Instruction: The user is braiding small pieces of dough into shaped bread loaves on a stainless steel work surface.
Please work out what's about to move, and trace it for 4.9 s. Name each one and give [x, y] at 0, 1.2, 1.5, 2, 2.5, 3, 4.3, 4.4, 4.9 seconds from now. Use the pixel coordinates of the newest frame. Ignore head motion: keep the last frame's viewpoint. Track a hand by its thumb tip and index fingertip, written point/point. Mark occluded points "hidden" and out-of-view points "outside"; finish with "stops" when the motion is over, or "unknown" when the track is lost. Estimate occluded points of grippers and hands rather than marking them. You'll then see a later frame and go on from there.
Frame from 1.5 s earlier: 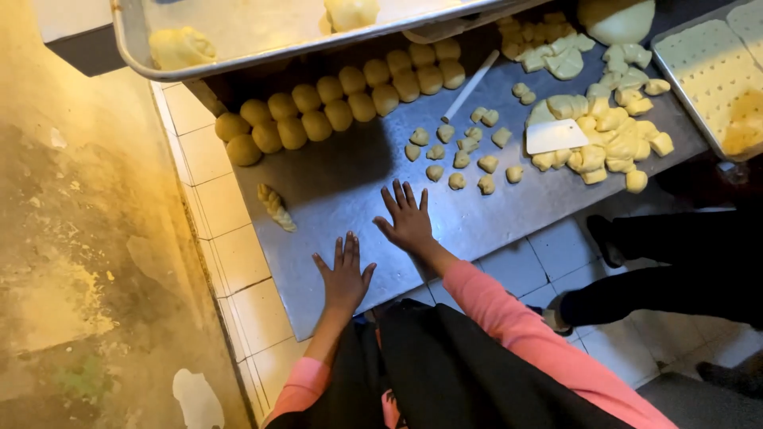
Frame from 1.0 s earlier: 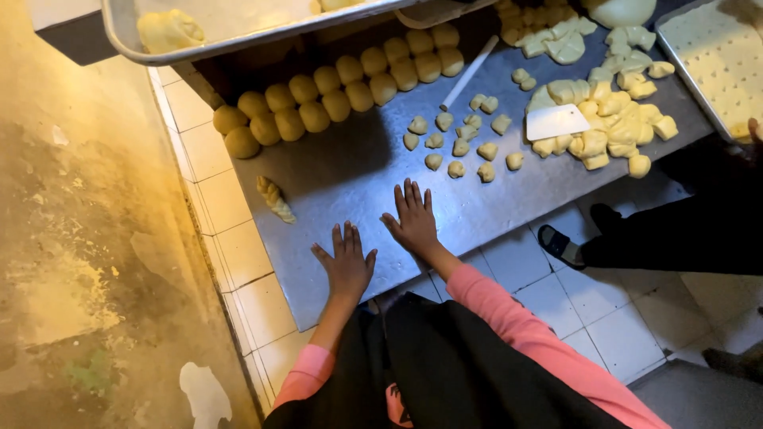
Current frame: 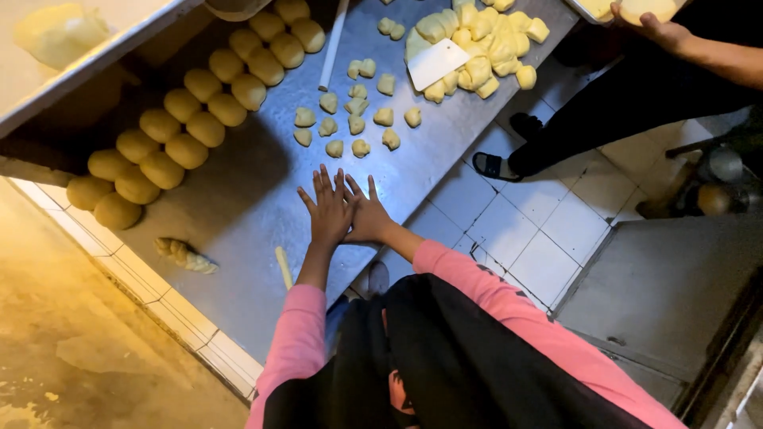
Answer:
thin dough strand: hidden [341, 245] [337, 247] [315, 266] stops
left hand: [357, 197]/[339, 169] [334, 266]/[322, 249] [318, 255]/[313, 251] [294, 248]/[287, 242] [294, 244]/[287, 245] [312, 265]/[287, 248] [361, 240]/[346, 219] [382, 223]/[366, 197] [405, 189]/[390, 163]
right hand: [334, 243]/[328, 191] [361, 239]/[360, 231] [354, 245]/[355, 241] [341, 284]/[339, 274] [344, 277]/[339, 269] [390, 152]/[389, 141] [346, 217]/[346, 185] [361, 229]/[353, 198] [376, 228]/[367, 185]

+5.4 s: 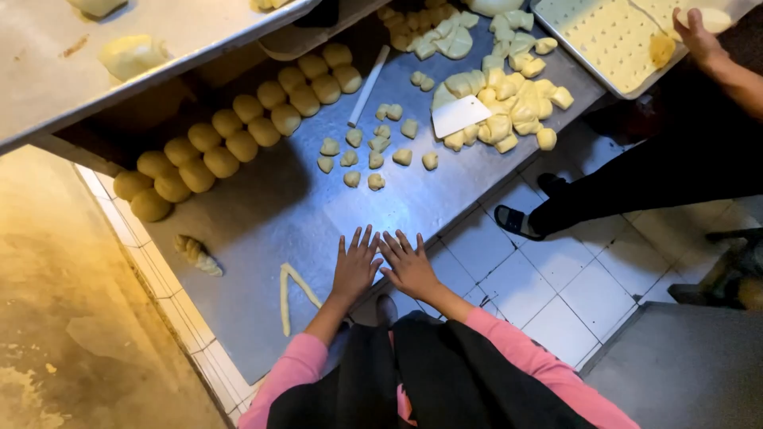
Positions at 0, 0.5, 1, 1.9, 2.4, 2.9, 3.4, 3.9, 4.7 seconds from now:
thin dough strand: [285, 302] [285, 302] [285, 302] [285, 302] [285, 302] [285, 302] [285, 302] [260, 281] hidden
thin dough strand: [304, 287] [304, 287] [304, 287] [304, 287] [304, 287] [304, 287] [304, 287] [298, 265] hidden
small dough piece: hidden hidden hidden [355, 253] [286, 291] [287, 290] [286, 291] [286, 291] hidden
left hand: [381, 261]/[377, 233] [364, 231]/[355, 210] [370, 222]/[354, 196] [349, 266]/[346, 260] [304, 312]/[294, 310] [316, 320]/[306, 310] [304, 313]/[298, 303] [266, 285]/[255, 285] [270, 256]/[277, 242]
right hand: [381, 274]/[380, 242] [367, 232]/[381, 206] [372, 222]/[385, 194] [374, 240]/[373, 240] [286, 266]/[283, 254] [277, 269]/[279, 258] [284, 261]/[277, 245] [315, 256]/[314, 262] [287, 292]/[286, 282]

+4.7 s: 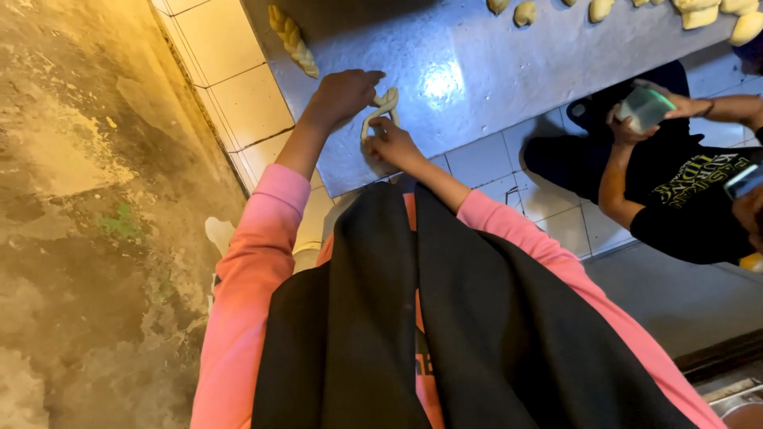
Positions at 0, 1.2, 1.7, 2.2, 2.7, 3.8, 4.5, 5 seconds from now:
braided dough: [384, 107] [386, 113] [389, 110] [393, 121] [388, 116] [388, 123] [387, 112] [404, 132]
left hand: [371, 90]/[381, 74] [399, 131]/[409, 124] [413, 148]/[414, 145] [378, 127]/[394, 101] [388, 122]/[396, 94] [374, 140]/[374, 134] [400, 161]/[405, 147] [395, 162]/[388, 152]
right hand: [369, 139]/[369, 125] [412, 100]/[398, 102] [403, 94]/[389, 91] [399, 117]/[389, 117] [379, 150]/[380, 132] [408, 144]/[400, 116] [392, 129]/[396, 125] [407, 148]/[414, 146]

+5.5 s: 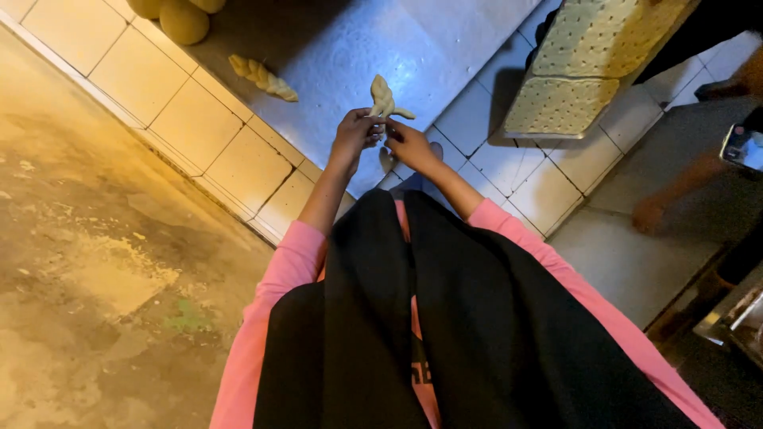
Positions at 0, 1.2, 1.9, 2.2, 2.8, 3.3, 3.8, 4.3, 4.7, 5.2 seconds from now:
braided dough: [383, 100] [383, 98] [376, 91] [381, 89] [393, 84] [390, 82] [394, 78] [392, 89] [392, 89] [396, 95]
left hand: [374, 117]/[375, 112] [385, 137]/[378, 122] [391, 119]/[386, 115] [395, 126]/[394, 116] [397, 124]/[390, 107] [395, 116]/[391, 113] [403, 128]/[404, 113] [400, 150]/[401, 134] [400, 157]/[401, 146] [377, 78]/[380, 59]
right hand: [387, 138]/[385, 120] [397, 129]/[401, 124] [396, 136]/[397, 120] [410, 110]/[415, 107] [404, 120]/[408, 115] [399, 135]/[399, 118] [418, 112]/[423, 97] [407, 133]/[408, 127] [406, 146]/[404, 127] [402, 143]/[405, 139]

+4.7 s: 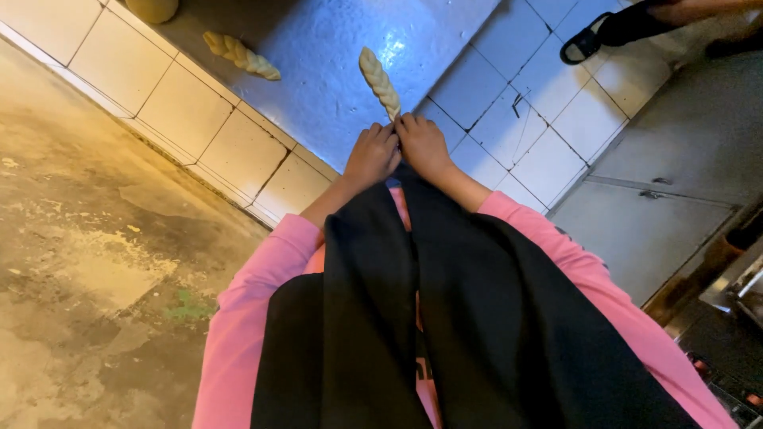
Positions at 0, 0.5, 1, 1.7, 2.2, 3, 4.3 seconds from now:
braided dough: [380, 85] [386, 90] [392, 102] [261, 96] [238, 94] [210, 93] [210, 93]
left hand: [397, 152]/[396, 140] [364, 75]/[365, 55] [383, 71]/[379, 72] [226, 77]/[214, 65] [200, 81]/[193, 68] [304, 91]/[296, 70] [363, 56]/[338, 21]
right hand: [402, 140]/[397, 121] [397, 137]/[400, 132] [400, 134]/[414, 118] [291, 120]/[294, 94] [311, 79]/[316, 58] [352, 109]/[334, 63] [361, 129]/[334, 62]

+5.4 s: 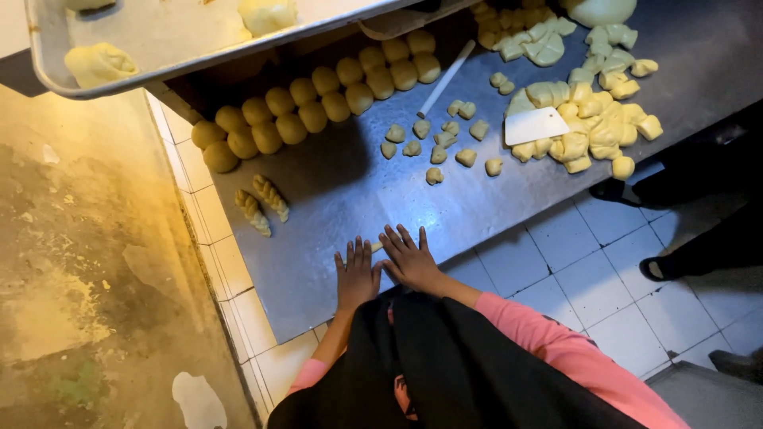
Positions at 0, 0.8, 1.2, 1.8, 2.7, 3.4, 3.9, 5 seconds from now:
small dough piece: [376, 247] [374, 257] [373, 263] [390, 237] [368, 263] [327, 265] [375, 278] [375, 278]
left hand: [382, 265]/[366, 241] [373, 236]/[368, 212] [392, 271]/[388, 246] [383, 221]/[373, 199] [359, 267]/[355, 261] [350, 287]/[342, 282] [348, 272]/[339, 254] [344, 241]/[340, 223]
right hand: [384, 263]/[382, 234] [378, 233]/[379, 205] [395, 264]/[391, 236] [393, 236]/[391, 210] [403, 237]/[401, 233] [352, 230]/[338, 219] [421, 182]/[424, 165] [404, 241]/[409, 212]

